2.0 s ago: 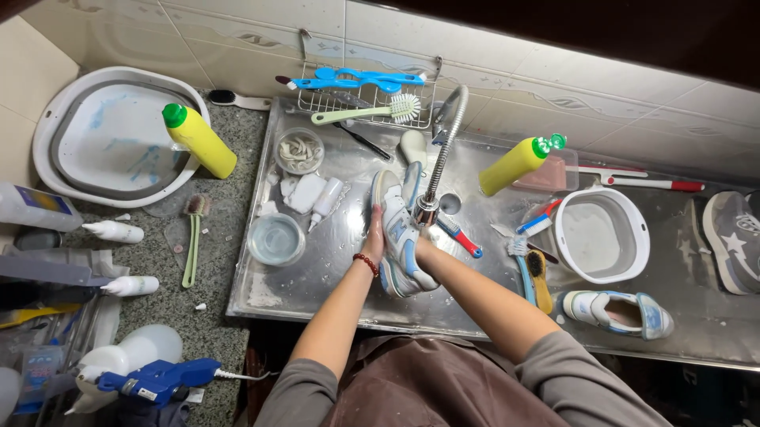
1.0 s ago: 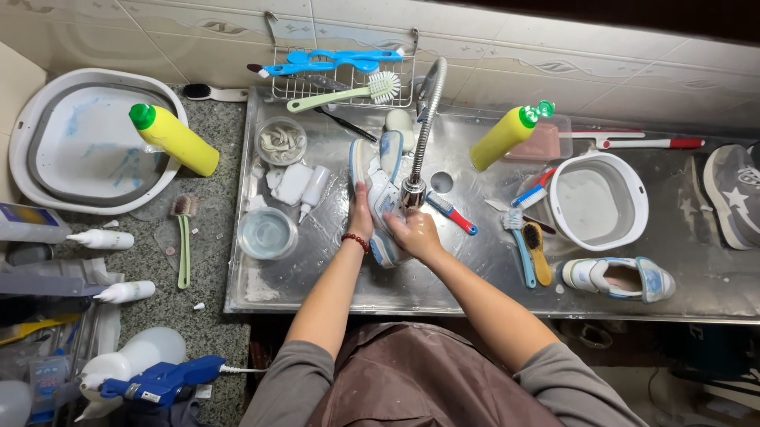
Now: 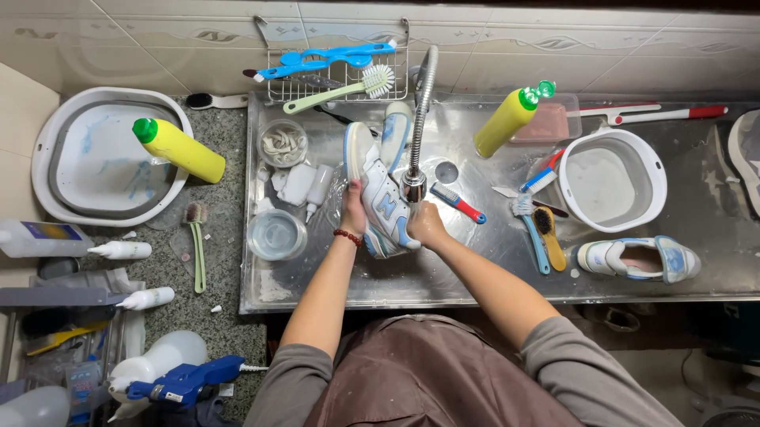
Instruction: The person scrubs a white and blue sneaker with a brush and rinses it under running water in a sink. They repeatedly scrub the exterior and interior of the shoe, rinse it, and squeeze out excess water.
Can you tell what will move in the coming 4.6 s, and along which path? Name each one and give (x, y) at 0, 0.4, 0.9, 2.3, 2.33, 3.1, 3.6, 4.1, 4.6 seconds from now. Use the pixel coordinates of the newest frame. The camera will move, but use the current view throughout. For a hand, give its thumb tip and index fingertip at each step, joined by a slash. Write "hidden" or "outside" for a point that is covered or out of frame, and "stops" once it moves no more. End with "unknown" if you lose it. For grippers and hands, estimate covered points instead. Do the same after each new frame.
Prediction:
white and blue sneaker: (380, 193) (382, 191) (377, 204) (370, 186) (369, 186) (369, 193) (379, 190) (384, 163) (414, 184)
left hand: (351, 180)/(369, 175) (353, 172)/(370, 170) (342, 181)/(363, 171) (340, 170)/(357, 164) (338, 169)/(356, 163) (335, 166)/(365, 161) (354, 170)/(364, 170) (410, 212)/(372, 174) (390, 218)/(388, 201)
right hand: (408, 225)/(409, 223) (390, 233)/(384, 220) (400, 201)/(404, 202) (394, 214)/(395, 198) (395, 212)/(395, 199) (391, 215)/(389, 194) (400, 202)/(394, 187) (401, 203)/(409, 201) (426, 197)/(442, 163)

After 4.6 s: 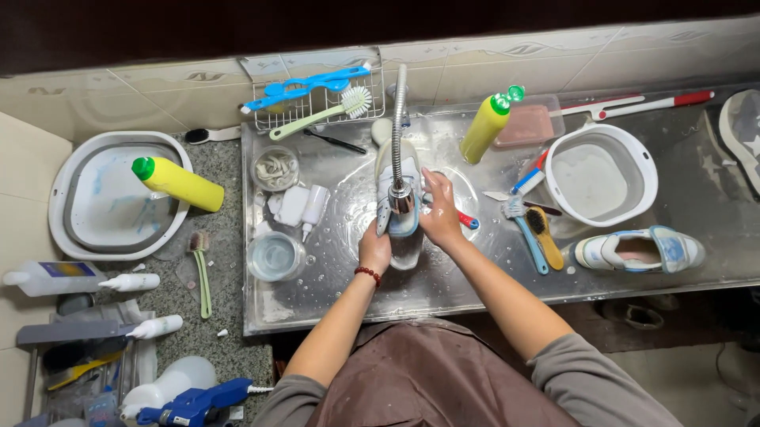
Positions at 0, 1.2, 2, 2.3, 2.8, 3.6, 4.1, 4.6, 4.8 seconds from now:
white and blue sneaker: (400, 196) (439, 211) (461, 219) (466, 221) (454, 218) (449, 222) (454, 220) (456, 213) (460, 215)
left hand: (383, 231)/(379, 215) (413, 232)/(407, 224) (284, 113)/(276, 99) (287, 92)/(289, 96) (347, 86)/(343, 73) (413, 223)/(409, 217) (424, 231)/(419, 227) (414, 199)/(419, 214) (428, 230)/(423, 230)
right hand: (412, 206)/(423, 172) (465, 168)/(467, 178) (490, 198)/(494, 200) (493, 201)/(495, 204) (492, 203)/(487, 206) (482, 192)/(479, 194) (476, 196)/(476, 201) (480, 217)/(491, 206) (469, 210)/(485, 193)

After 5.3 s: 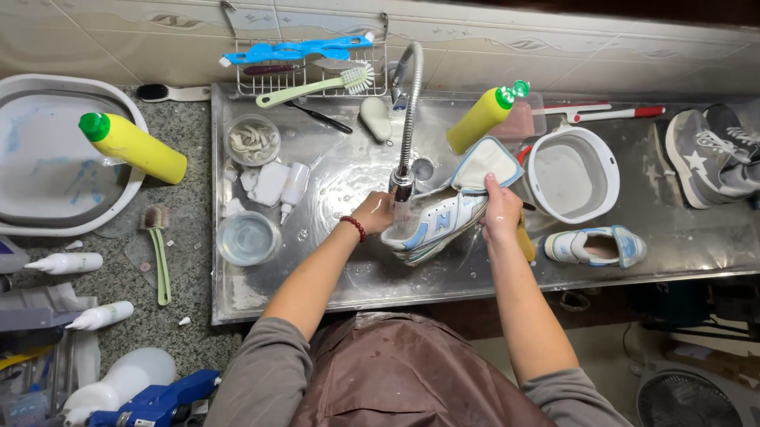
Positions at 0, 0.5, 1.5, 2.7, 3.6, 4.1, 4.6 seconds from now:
white and blue sneaker: (444, 216) (435, 217) (363, 251) (353, 261) (348, 264) (353, 256) (377, 223)
left hand: (402, 211)/(396, 209) (393, 217)/(395, 214) (358, 229)/(360, 235) (346, 240)/(350, 243) (344, 240)/(346, 252) (349, 234)/(351, 244) (363, 219)/(359, 207)
right hand: (491, 173)/(484, 192) (477, 169)/(475, 193) (405, 210)/(407, 191) (407, 186)/(384, 180) (418, 186)/(384, 185) (396, 179)/(394, 191) (440, 167)/(432, 164)

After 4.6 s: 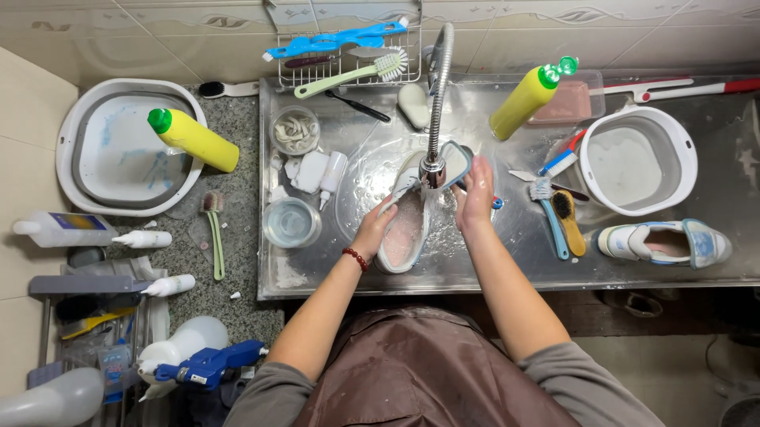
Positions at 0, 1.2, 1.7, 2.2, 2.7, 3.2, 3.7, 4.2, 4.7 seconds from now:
white and blue sneaker: (410, 213) (418, 192) (405, 196) (406, 196) (406, 194) (400, 193) (387, 187) (387, 186) (383, 192)
left hand: (395, 209)/(394, 198) (405, 208)/(393, 183) (385, 191)/(416, 190) (381, 189)/(401, 186) (384, 184)/(396, 182) (378, 184)/(393, 182) (375, 188)/(380, 182) (386, 188)/(384, 182) (384, 197)/(367, 179)
right hand: (475, 158)/(469, 154) (439, 204)/(440, 188) (421, 228)/(422, 221) (394, 202)/(393, 186) (390, 198)/(385, 186) (399, 216)/(394, 202) (398, 215)/(404, 215) (405, 217)/(403, 218) (414, 223)/(408, 211)

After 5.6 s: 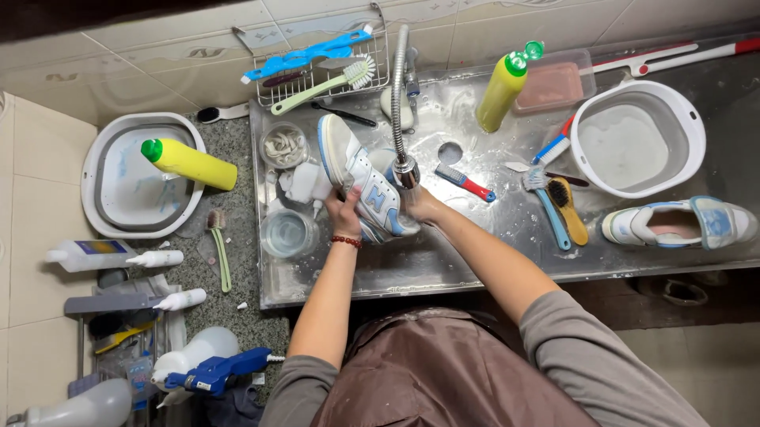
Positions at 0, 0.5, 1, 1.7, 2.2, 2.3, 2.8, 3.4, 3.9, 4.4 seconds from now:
white and blue sneaker: (367, 184) (366, 182) (412, 164) (446, 149) (445, 165) (445, 181) (453, 196) (459, 192) (468, 181) (464, 191)
left hand: (356, 188)/(347, 174) (355, 179)/(358, 173) (412, 208)/(393, 173) (429, 189)/(415, 171) (408, 191)/(408, 189) (412, 198)/(411, 197) (433, 195)/(417, 192) (441, 182)/(427, 187) (433, 194)/(424, 196) (429, 197)/(424, 197)
right hand: (394, 203)/(392, 193) (405, 218)/(407, 214) (431, 201)/(434, 195) (426, 210)/(422, 210) (458, 173)/(483, 140) (468, 164)/(472, 144) (485, 136)/(483, 143) (499, 141)/(499, 155) (504, 143)/(509, 159) (505, 151)/(508, 168)

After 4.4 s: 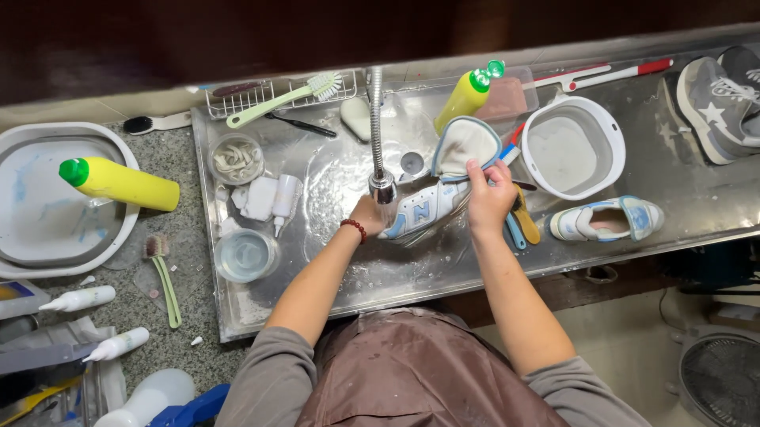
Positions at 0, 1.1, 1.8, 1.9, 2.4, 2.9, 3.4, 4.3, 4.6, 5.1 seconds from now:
white and blue sneaker: (430, 202) (427, 205) (423, 206) (422, 201) (422, 190) (430, 179) (459, 191) (448, 197) (440, 199) (417, 204)
left hand: (394, 207)/(388, 207) (391, 206)/(385, 199) (402, 200)/(397, 195) (395, 193)/(391, 191) (366, 208)/(361, 204) (388, 195)/(388, 192) (399, 204)/(395, 197) (402, 208)/(391, 200) (405, 202)/(399, 194) (379, 199)/(389, 199)
right hand: (471, 164)/(473, 179) (503, 179)/(469, 160) (492, 182)/(462, 166) (498, 182)/(468, 164) (502, 181)/(475, 168) (515, 181)/(489, 155) (548, 183)/(520, 153) (524, 164)/(487, 147) (514, 164)/(477, 150) (486, 160)/(457, 153)

